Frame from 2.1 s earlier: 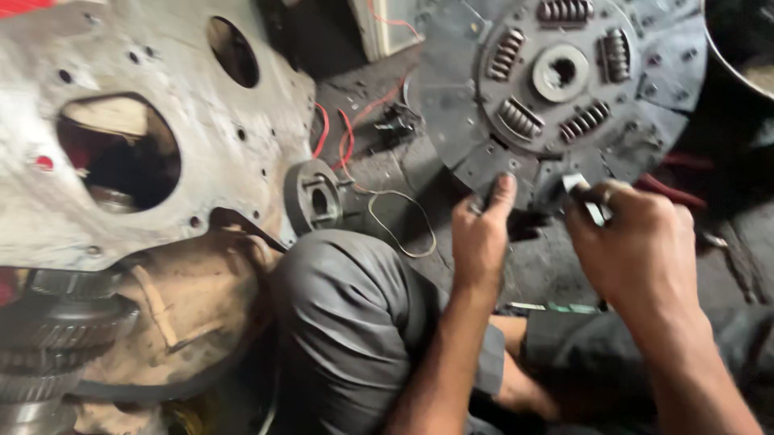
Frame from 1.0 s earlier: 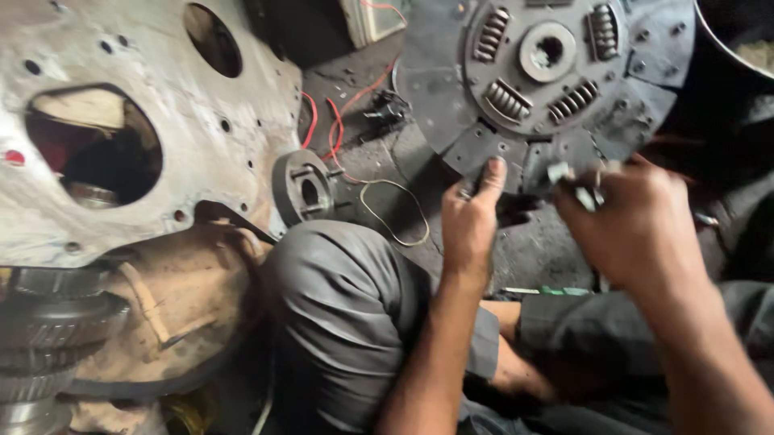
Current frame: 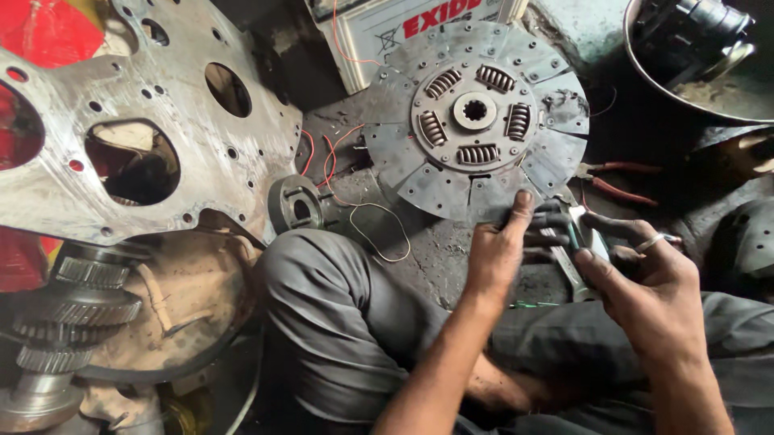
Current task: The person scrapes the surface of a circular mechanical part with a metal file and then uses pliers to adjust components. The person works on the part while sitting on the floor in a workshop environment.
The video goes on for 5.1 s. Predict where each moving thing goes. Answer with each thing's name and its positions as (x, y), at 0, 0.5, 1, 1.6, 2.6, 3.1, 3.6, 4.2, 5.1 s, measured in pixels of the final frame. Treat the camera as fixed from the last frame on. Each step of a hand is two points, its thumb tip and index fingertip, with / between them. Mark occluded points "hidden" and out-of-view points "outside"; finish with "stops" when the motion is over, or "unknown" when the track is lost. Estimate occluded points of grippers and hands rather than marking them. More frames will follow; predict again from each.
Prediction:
round clutch disc with springs: (475, 115) (482, 122) (479, 96) (480, 95) (474, 99) (484, 94) (478, 93) (480, 97) (475, 92)
flat metal file: (583, 248) (550, 234) (541, 194) (545, 179) (526, 179) (534, 206) (520, 182) (523, 181) (530, 186)
left hand: (521, 196)/(550, 211) (450, 186)/(456, 203) (455, 170)/(456, 179) (461, 168)/(462, 184) (462, 180)/(462, 190) (464, 162)/(460, 171) (469, 169)/(468, 176) (466, 170)/(465, 173) (463, 173)/(462, 186)
right hand: (585, 259)/(593, 237) (535, 246)/(538, 220) (526, 209)/(532, 183) (536, 202)/(542, 176) (522, 208)/(525, 180) (511, 204)/(517, 178) (511, 202)/(522, 179) (510, 199)/(525, 182) (519, 212)/(527, 195)

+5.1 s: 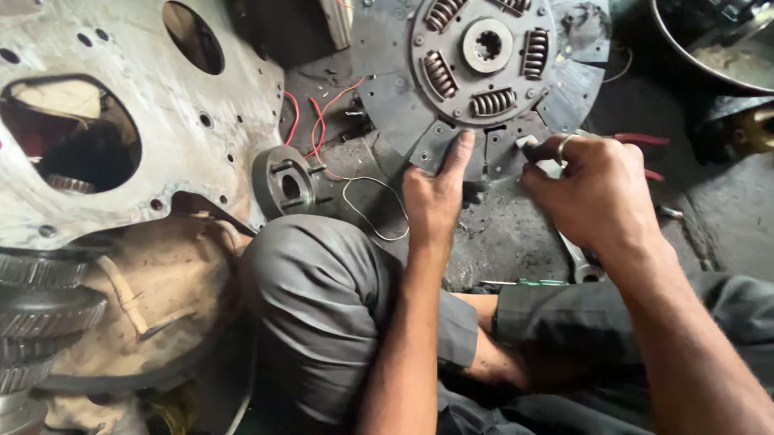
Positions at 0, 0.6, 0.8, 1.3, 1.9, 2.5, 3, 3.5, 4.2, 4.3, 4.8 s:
flat metal file: (543, 163) (535, 168) (543, 172) (539, 181) (541, 158) (541, 178) (544, 156) (540, 148) (517, 184) (540, 147) (512, 180)
left hand: (466, 145)/(462, 159) (467, 148)/(466, 156) (467, 140)/(464, 150) (467, 133)/(462, 135) (466, 148)/(463, 161) (470, 148)/(461, 153) (472, 153)/(463, 168) (471, 153)/(466, 170) (475, 135)/(469, 121) (471, 151)/(466, 158) (472, 135)/(472, 159)
right hand: (530, 193)/(538, 174) (523, 199)/(536, 174) (521, 195)/(533, 171) (521, 171)/(533, 156) (543, 182)/(559, 144) (538, 194)/(558, 150) (539, 190)/(549, 177) (529, 183)/(546, 143) (523, 160)/(541, 116) (520, 173)/(538, 135) (520, 195)/(529, 156)

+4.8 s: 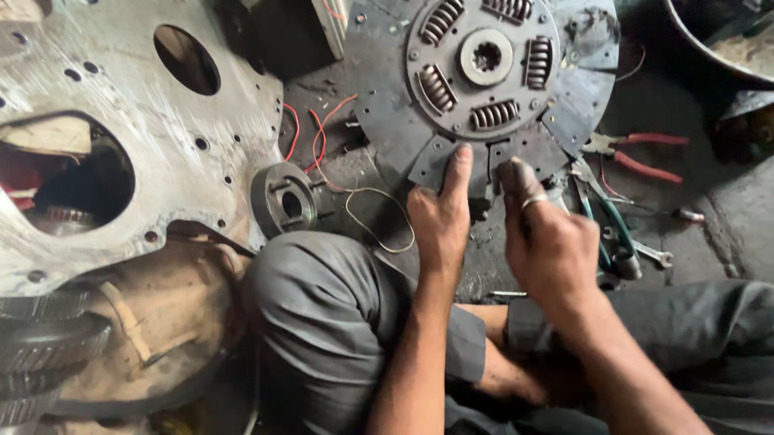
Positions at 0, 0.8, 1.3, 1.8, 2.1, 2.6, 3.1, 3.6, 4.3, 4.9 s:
round clutch disc with springs: (486, 58) (499, 78) (488, 84) (502, 87) (531, 93) (596, 31) (491, 28) (444, 38) stops
flat metal file: (509, 187) (595, 219) (563, 199) (501, 253) (496, 249) (506, 256) (515, 225) (491, 195) (481, 178) (480, 207)
left hand: (465, 145)/(468, 167) (424, 137)/(400, 161) (417, 36)/(384, 19) (409, 27)/(392, 17) (415, 9)/(403, 41) outside/(418, 7) outside/(333, 57) (313, 9)/(317, 47) (314, 15)/(317, 51) (315, 4)/(317, 39)
right hand: (518, 203)/(525, 163) (597, 222)/(616, 197) (562, 210)/(587, 172) (479, 266)/(499, 221) (480, 268)/(500, 213) (499, 281)/(511, 230) (496, 237)/(509, 192) (484, 205)/(484, 171) (469, 187)/(472, 167) (469, 195)/(467, 162)

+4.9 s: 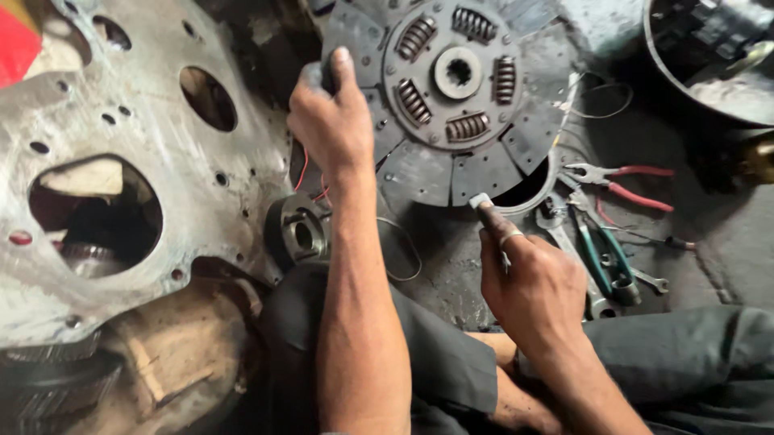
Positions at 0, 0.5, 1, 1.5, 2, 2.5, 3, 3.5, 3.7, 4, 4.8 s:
round clutch disc with springs: (457, 74) (458, 61) (454, 67) (457, 65) (457, 65) (453, 62) (450, 65) (449, 70) (446, 71) (440, 65) (408, 118)
flat metal file: (493, 230) (488, 196) (486, 216) (482, 190) (494, 206) (500, 205) (501, 166) (513, 202) (504, 168) (528, 230) (500, 296)
left hand: (335, 40)/(335, 71) (334, 44)/(338, 71) (334, 45)/(338, 78) (335, 59)/(336, 84) (333, 50)/(342, 79) (327, 59)/(337, 86) (329, 57)/(339, 86) (325, 55)/(328, 76) (324, 62)/(332, 87) (318, 73)/(306, 101) (369, 203)/(375, 200)
right hand: (483, 217)/(480, 186) (479, 213)/(478, 189) (474, 206)/(477, 182) (472, 208)/(473, 178) (484, 207)/(484, 175) (488, 210)/(488, 183) (496, 180)/(495, 153) (499, 192)/(500, 168) (498, 182)/(498, 152) (525, 246)/(527, 215) (572, 219)/(589, 212)

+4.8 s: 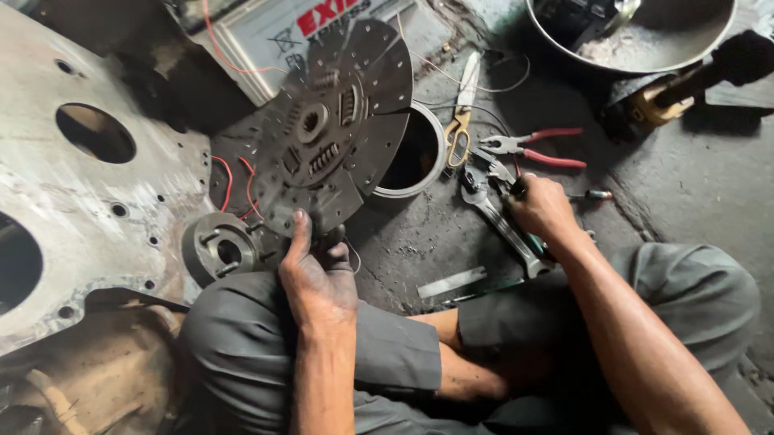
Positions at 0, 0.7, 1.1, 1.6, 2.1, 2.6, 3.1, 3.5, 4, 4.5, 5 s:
round clutch disc with springs: (317, 123) (394, 126) (396, 120) (399, 121) (403, 111) (406, 115) (415, 119) (415, 116) (412, 117) (418, 115) (419, 116)
red-handled pliers: (532, 146) (532, 146) (532, 146) (544, 144) (557, 158) (596, 231) (453, 269) (449, 268) (454, 265) (451, 281) (447, 269)
left hand: (294, 209)/(304, 206) (364, 222)/(360, 220) (365, 216)/(375, 203) (386, 215)/(390, 196) (374, 208)/(397, 193) (388, 209)/(405, 205) (388, 215)/(413, 216) (389, 213)/(405, 207) (387, 211)/(403, 202) (390, 216)/(409, 215) (391, 216)/(409, 223)
right hand: (507, 192)/(521, 183) (487, 136)/(478, 141) (535, 121)/(513, 146) (548, 166)/(569, 129) (568, 169)/(581, 169) (586, 289)/(564, 266) (479, 342)/(419, 300) (467, 317)/(421, 301) (470, 295)/(438, 318) (477, 326)/(419, 312) (480, 309)/(418, 305)

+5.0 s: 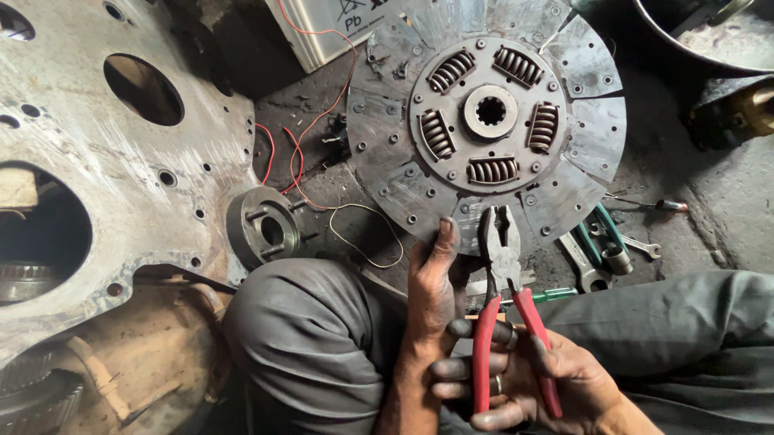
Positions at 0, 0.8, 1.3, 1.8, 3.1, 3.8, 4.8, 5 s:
round clutch disc with springs: (489, 114) (484, 113) (491, 117) (494, 118) (492, 113) (488, 117) (604, 51) (657, 21)
red-handled pliers: (507, 296) (569, 242) (564, 259) (567, 265) (561, 296) (610, 278) (668, 285) (679, 307)
right hand: (547, 350)/(463, 326) (581, 277)/(618, 217) (557, 290)/(621, 243) (566, 294)/(624, 254) (601, 350)/(588, 315) (629, 349)/(611, 322) (668, 327)/(635, 301) (669, 347)/(634, 316)

